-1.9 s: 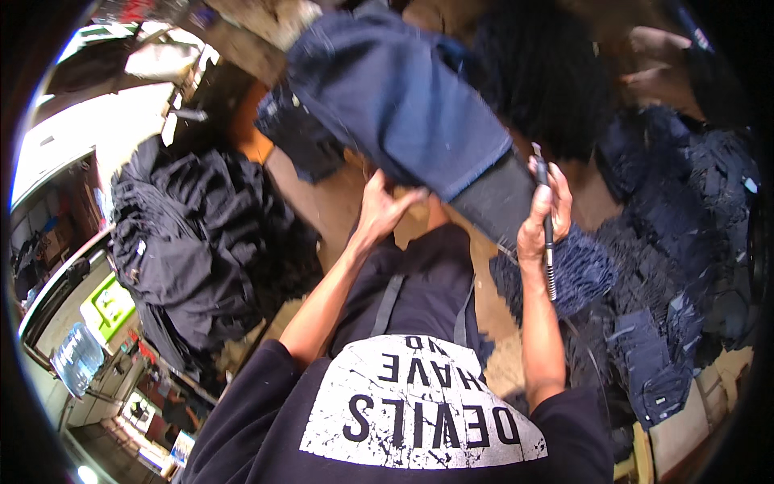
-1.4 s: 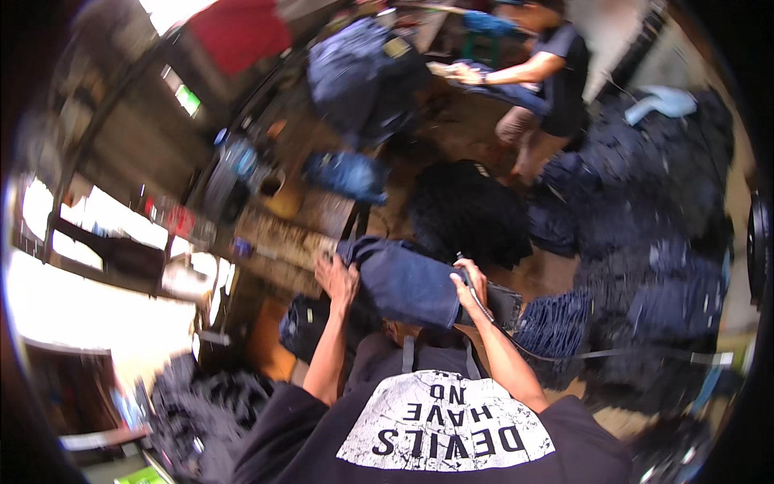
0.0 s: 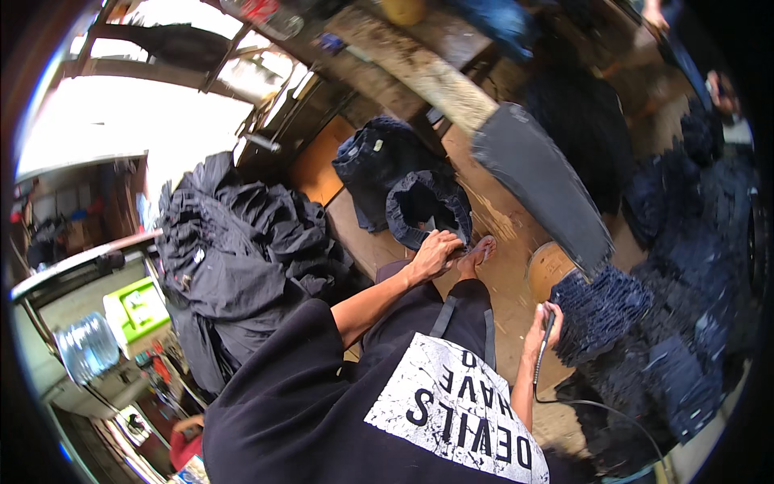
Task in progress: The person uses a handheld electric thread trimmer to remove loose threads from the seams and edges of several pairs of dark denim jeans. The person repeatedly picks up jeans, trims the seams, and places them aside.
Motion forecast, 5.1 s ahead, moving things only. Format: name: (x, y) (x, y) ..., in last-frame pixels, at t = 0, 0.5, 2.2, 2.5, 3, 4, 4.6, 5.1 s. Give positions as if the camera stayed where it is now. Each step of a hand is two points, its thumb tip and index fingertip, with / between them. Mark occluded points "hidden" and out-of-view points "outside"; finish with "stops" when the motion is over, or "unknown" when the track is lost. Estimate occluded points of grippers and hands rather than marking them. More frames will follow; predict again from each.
black corded thread trimmer: (547, 333) (537, 336) (614, 334) (615, 337) (615, 334) (616, 333) (611, 335) (611, 338)
dark blue denim shorts: (429, 208) (376, 180) (444, 197) stops
left hand: (456, 255)/(462, 247) (356, 158)/(352, 140) (640, 392)/(646, 347) (637, 344)/(632, 303) (619, 276)/(604, 247) (666, 417)/(695, 364) unknown
right hand: (542, 307)/(550, 304) (530, 307)/(539, 302) (620, 311)/(627, 321) (617, 315)/(627, 320) (616, 316)/(628, 320) (617, 317)/(627, 319) (613, 321)/(623, 325) (615, 321)/(624, 324)

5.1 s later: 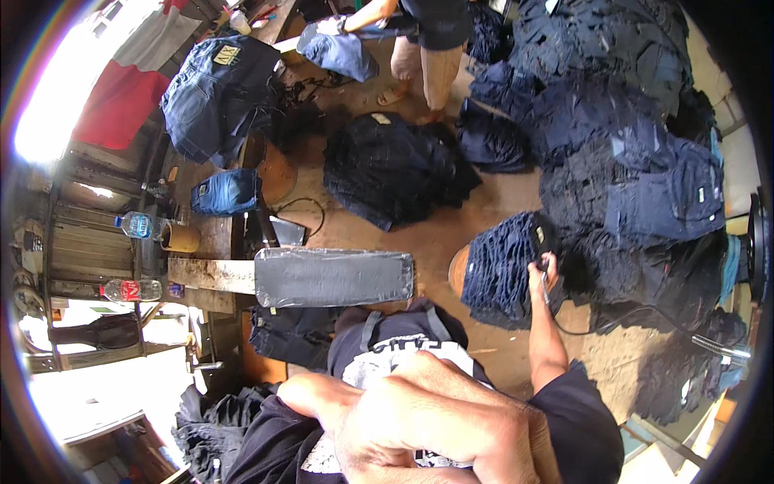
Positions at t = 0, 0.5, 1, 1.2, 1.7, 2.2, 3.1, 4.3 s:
black corded thread trimmer: (545, 277) (539, 283) (419, 303) (333, 300) (347, 274) (364, 265) (307, 288) (309, 287)
dark blue denim shorts: (545, 255) (539, 256) (425, 270) (355, 271) (308, 275) (301, 279) (284, 272) (284, 271)
left hand: outside (433, 359)/(477, 252) (405, 250)/(421, 241) (319, 251)/(325, 245) (283, 281)/(269, 264) (308, 283)/(292, 261) (292, 286)/(268, 261) (293, 284)/(268, 263)
right hand: (533, 263)/(544, 255) (526, 267)/(536, 258) (406, 289)/(416, 273) (321, 297)/(325, 281) (324, 276)/(328, 252) (342, 251)/(343, 242) (301, 287)/(290, 277) (303, 287)/(293, 275)

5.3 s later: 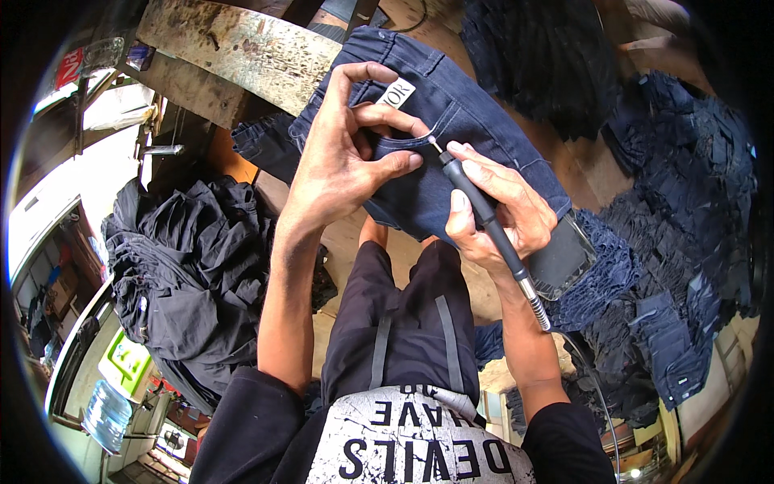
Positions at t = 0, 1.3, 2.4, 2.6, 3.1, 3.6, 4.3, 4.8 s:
black corded thread trimmer: (481, 212) (498, 209) (550, 199) (555, 251) (558, 255) (523, 256) (522, 257) (530, 250)
dark blue denim shorts: (438, 136) (435, 140) (430, 150) (413, 125) (377, 110) (372, 121) (369, 138) (368, 134)
left hand: (419, 163)/(389, 81) (412, 168)/(399, 88) (429, 153)/(411, 101) (406, 50)/(399, 33) (526, 135)/(507, 106) (533, 124)/(521, 95) stops
right hand: (462, 187)/(470, 162) (470, 177)/(486, 151) (540, 173)/(546, 145) (546, 211)/(547, 186) (542, 223)/(549, 205) (502, 239)/(502, 224) (500, 236)/(500, 222) (509, 228)/(512, 210)

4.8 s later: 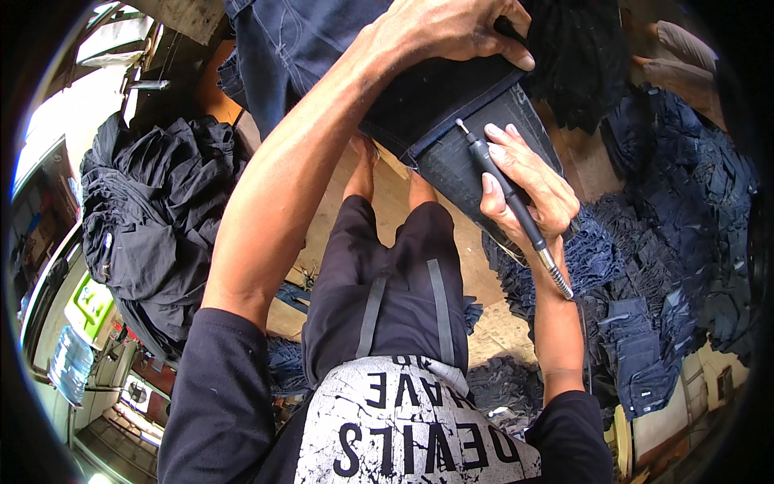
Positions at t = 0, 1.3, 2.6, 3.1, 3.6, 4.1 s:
black corded thread trimmer: (509, 196) (490, 208) (494, 238) (492, 241) (499, 234) (507, 231)
dark blue denim shorts: (345, 51) (344, 52) (394, 75) stops
left hand: (527, 61)/(514, 40) (527, 64)/(515, 43) (401, 158)/(397, 144) stops
right hand: (487, 169)/(493, 147) (469, 188)/(467, 166) (485, 213)/(484, 195) (480, 215)/(480, 199) (489, 210)/(491, 189) (499, 203)/(502, 183)

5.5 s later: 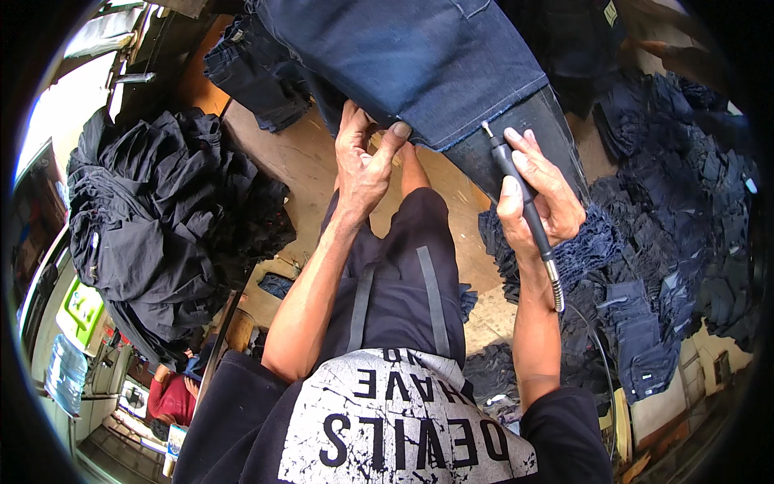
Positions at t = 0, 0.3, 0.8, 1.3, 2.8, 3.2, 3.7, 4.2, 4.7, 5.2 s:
black corded thread trimmer: (522, 201) (512, 209) (594, 186) (571, 131) (610, 305) (559, 306) (435, 125) (503, 59) (419, 64) (413, 64)
dark blue denim shorts: (399, 51) (400, 50) (390, 22) (400, 29) (573, 243) (557, 156) (422, 2) (394, 11) outside outside
left hand: (406, 125)/(398, 110) (407, 124)/(399, 110) (338, 120)/(310, 92) (297, 6)/outside (553, 174)/(539, 154) (524, 69)/(509, 53) outside (381, 29)/outside (347, 47)/outside (341, 51)/outside
right hand: (515, 174)/(515, 151) (500, 183)/(502, 162) (602, 174)/(595, 140) (534, 80)/(560, 68) (614, 249)/(626, 254) (561, 276)/(576, 277) (392, 123)/(414, 93) (467, 33)/outside (389, 47)/(375, 22) (383, 50)/(371, 24)

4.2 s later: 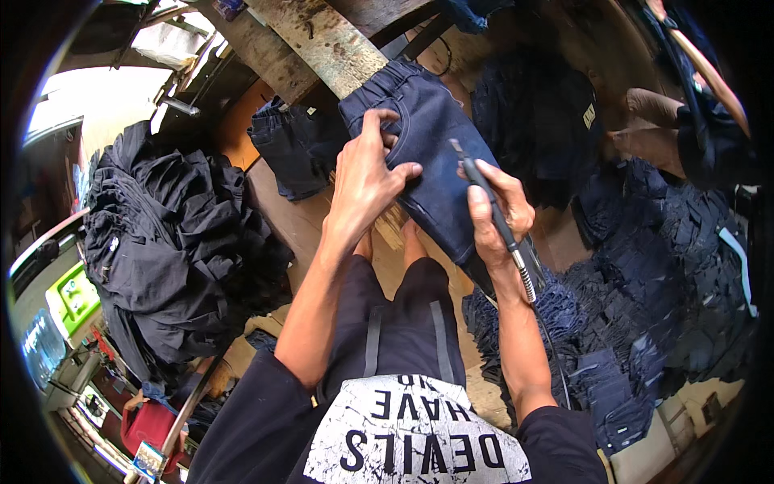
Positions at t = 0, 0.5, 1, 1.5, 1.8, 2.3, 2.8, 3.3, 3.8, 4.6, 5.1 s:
black corded thread trimmer: (489, 203) (443, 202) (440, 201) (444, 197) (445, 194) (446, 189) (448, 187) (449, 182) (502, 202) (511, 248) (477, 270)
dark blue denim shorts: (429, 151) (427, 139) (425, 139) (424, 138) (423, 135) (423, 133) (422, 133) (421, 132) (422, 140) (409, 140) (423, 153)
left hand: (420, 164)/(384, 116) (398, 175)/(375, 123) (394, 176)/(373, 123) (404, 174)/(368, 121) (406, 175)/(364, 122) (405, 177)/(361, 124) (404, 178)/(359, 126) (405, 178)/(361, 125) (410, 148)/(380, 89) (446, 211)/(407, 172) (427, 227)/(412, 227)
right hand: (472, 186)/(478, 160) (428, 186)/(422, 169) (423, 187)/(419, 168) (429, 185)/(424, 164) (430, 179)/(427, 159) (431, 178)/(427, 156) (435, 175)/(432, 153) (438, 168)/(437, 147) (486, 184)/(492, 158) (498, 232)/(503, 214) (466, 255)/(464, 241)

